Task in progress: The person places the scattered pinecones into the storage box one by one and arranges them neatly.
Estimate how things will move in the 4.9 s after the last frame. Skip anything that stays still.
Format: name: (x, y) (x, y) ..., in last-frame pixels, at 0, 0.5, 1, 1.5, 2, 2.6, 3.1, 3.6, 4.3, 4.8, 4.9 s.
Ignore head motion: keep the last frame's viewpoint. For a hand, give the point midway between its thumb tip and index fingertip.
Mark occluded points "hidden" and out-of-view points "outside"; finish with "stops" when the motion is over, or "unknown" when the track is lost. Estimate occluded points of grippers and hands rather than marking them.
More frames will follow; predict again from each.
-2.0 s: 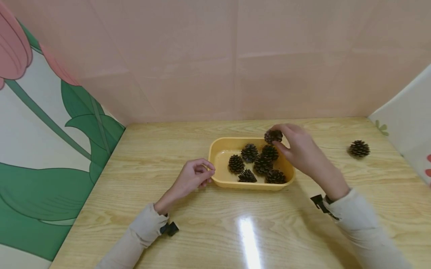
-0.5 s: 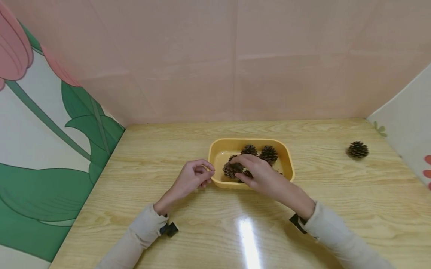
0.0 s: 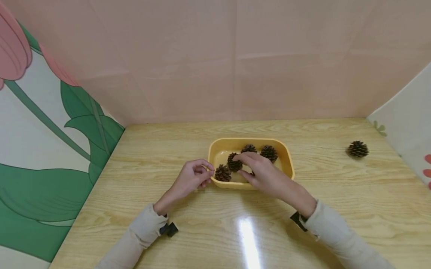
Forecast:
right hand: (244, 167) (246, 165) (255, 160) (285, 144) (318, 132) (338, 129) (354, 131) (361, 136) (363, 144) stops

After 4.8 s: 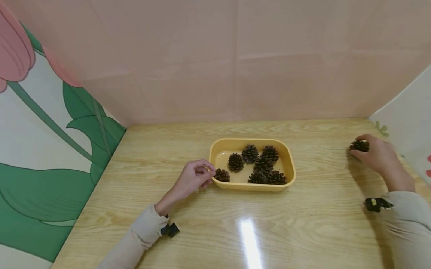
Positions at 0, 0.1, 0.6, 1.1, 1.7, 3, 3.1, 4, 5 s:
dark brown pinecone: (360, 146) (359, 146) (356, 141) (354, 137) (345, 134) (314, 137) (312, 138) (277, 152) (249, 169)
right hand: (363, 143) (362, 143) (359, 138) (355, 134) (346, 131) (316, 136) (313, 137) (279, 152) (251, 170)

